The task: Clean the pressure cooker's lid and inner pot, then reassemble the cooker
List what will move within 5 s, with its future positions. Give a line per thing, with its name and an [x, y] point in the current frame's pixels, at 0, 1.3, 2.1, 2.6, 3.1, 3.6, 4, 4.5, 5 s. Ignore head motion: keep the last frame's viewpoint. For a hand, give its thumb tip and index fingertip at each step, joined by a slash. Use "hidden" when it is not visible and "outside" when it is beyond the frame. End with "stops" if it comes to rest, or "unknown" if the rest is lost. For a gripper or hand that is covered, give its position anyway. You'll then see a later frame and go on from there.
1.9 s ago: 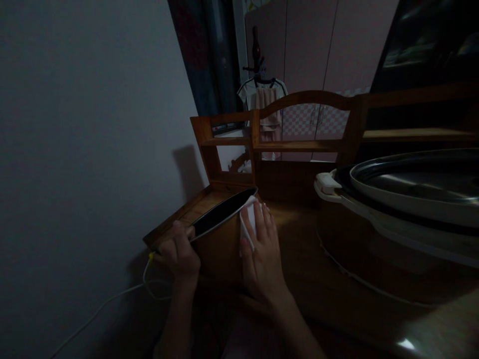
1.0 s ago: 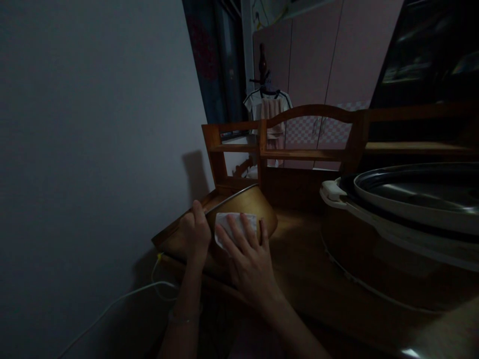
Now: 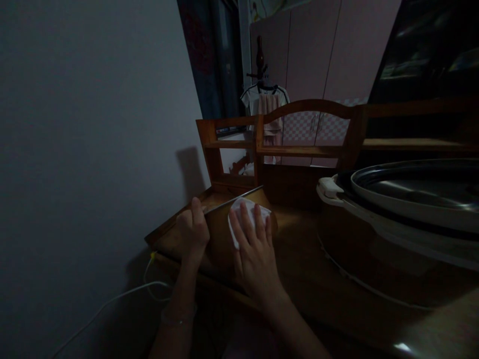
golden inner pot: [231, 229] [232, 233] [228, 234] [218, 244] [218, 243] [226, 241] [247, 237] [241, 230] [244, 216]
white wipe: [247, 218] [259, 213] [252, 227] [271, 227] [263, 223] [265, 225] [283, 236] [270, 207] [272, 219]
left hand: [195, 198]/[210, 211] [196, 200]/[206, 219] [192, 206]/[197, 226] [166, 222]/[172, 243] [179, 225]/[190, 227] [193, 216]/[199, 239] [203, 208]/[218, 224] [204, 194]/[218, 206] [209, 183]/[222, 199]
right hand: [237, 243]/[231, 214] [250, 238]/[247, 206] [252, 252]/[242, 225] [272, 236]/[268, 217] [264, 231]/[263, 212] [261, 240]/[266, 216] [281, 258]/[283, 229] [264, 226]/[266, 197] [273, 240]/[266, 213]

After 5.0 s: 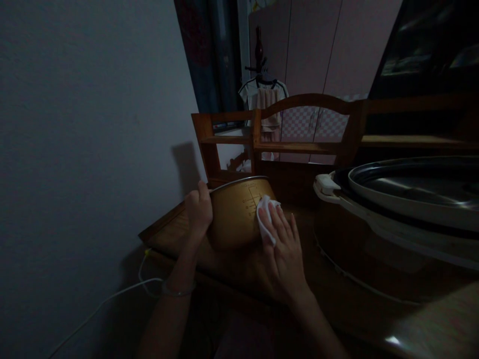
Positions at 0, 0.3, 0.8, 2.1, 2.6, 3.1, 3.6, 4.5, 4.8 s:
white wipe: [267, 216] [262, 200] [271, 230] [269, 205] [256, 222] [283, 235] [280, 234] [288, 237] [286, 229]
left hand: [204, 180]/[217, 196] [208, 181]/[222, 195] [210, 179]/[222, 196] [210, 181]/[217, 202] [214, 177]/[223, 193] stops
right hand: [268, 238]/[261, 211] [261, 220]/[256, 192] [273, 251]/[265, 224] [271, 223]/[265, 197] [254, 250]/[245, 221] [284, 256]/[279, 229] [283, 255]/[276, 229] [293, 256]/[285, 232] [290, 247]/[282, 222]

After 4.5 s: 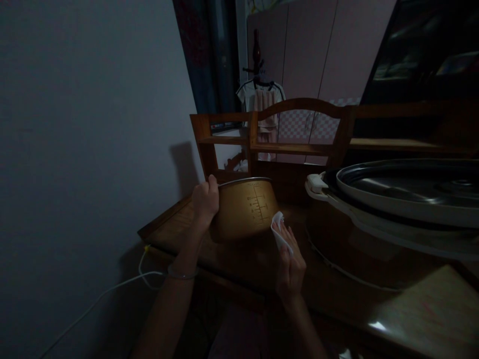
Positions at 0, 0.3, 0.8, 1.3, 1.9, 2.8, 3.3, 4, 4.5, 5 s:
golden inner pot: [245, 209] [245, 213] [246, 215] [245, 216] [243, 214] [244, 217] [242, 220] stops
white wipe: [280, 230] [279, 223] [281, 227] [284, 232] [275, 239] [286, 239] [282, 224] [278, 216] stops
left hand: [212, 173]/[219, 191] [214, 175]/[223, 190] [218, 177]/[227, 194] [215, 177]/[224, 194] [214, 176]/[222, 193] [218, 176]/[221, 197] [214, 177]/[215, 201] stops
right hand: [285, 248]/[278, 226] [282, 240]/[275, 217] [284, 243]/[279, 220] [288, 248]/[281, 227] [276, 257]/[270, 233] [290, 244]/[282, 227] [285, 235]/[282, 214] [278, 229]/[282, 208] [277, 231]/[281, 209] unknown

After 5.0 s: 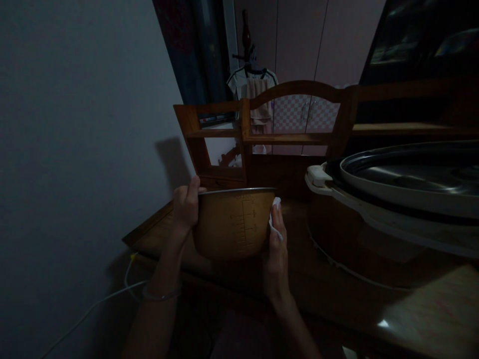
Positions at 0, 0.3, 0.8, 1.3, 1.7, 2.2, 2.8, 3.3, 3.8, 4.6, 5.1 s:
golden inner pot: [234, 223] [236, 222] [235, 222] [235, 223] [234, 222] [232, 224] [233, 231] [236, 233] [234, 238] [233, 235] [226, 227]
white wipe: [276, 217] [276, 216] [274, 213] [272, 215] [271, 215] [270, 215] [276, 217] [284, 225] [283, 227] [282, 221] [264, 220]

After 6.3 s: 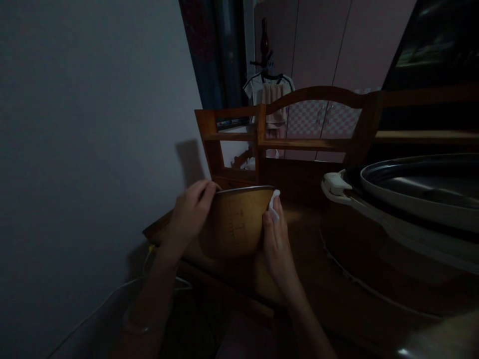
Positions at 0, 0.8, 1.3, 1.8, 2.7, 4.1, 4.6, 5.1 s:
golden inner pot: [236, 221] [232, 219] [235, 218] [232, 228] [240, 245] [231, 247] [230, 223] [232, 209]
white wipe: [274, 204] [267, 206] [242, 234] [255, 248] [280, 272] [277, 261] [263, 209] [262, 213]
left hand: [215, 184]/[221, 192] [239, 175]/[218, 202] [236, 176]/[217, 204] [225, 179]/[207, 208] [261, 264]/[241, 283] [232, 248]/[218, 273] [227, 176]/[214, 201] [229, 165]/[214, 188]
right hand: [268, 216]/[276, 196] [264, 223]/[267, 198] [236, 267]/[227, 236] unknown

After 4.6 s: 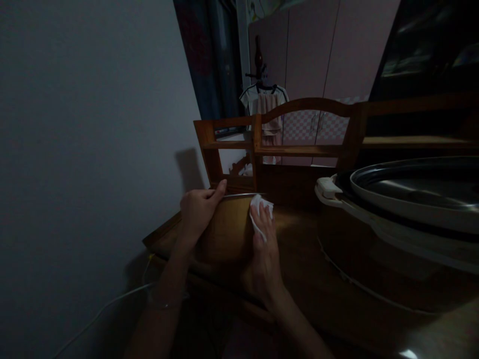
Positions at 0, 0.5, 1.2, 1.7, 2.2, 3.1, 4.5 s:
golden inner pot: [230, 228] [231, 215] [232, 213] [238, 215] [236, 215] [235, 215] [237, 210]
white wipe: [260, 213] [260, 218] [263, 204] [270, 214] [276, 222] [258, 214] [269, 231]
left hand: [226, 184]/[214, 207] [227, 173]/[214, 195] [233, 172]/[223, 194] [237, 172]/[228, 194] [233, 172]/[224, 195] [235, 174]/[221, 197] [236, 169]/[224, 191]
right hand: [258, 234]/[253, 208] [257, 238]/[252, 213] [263, 220]/[260, 199] unknown

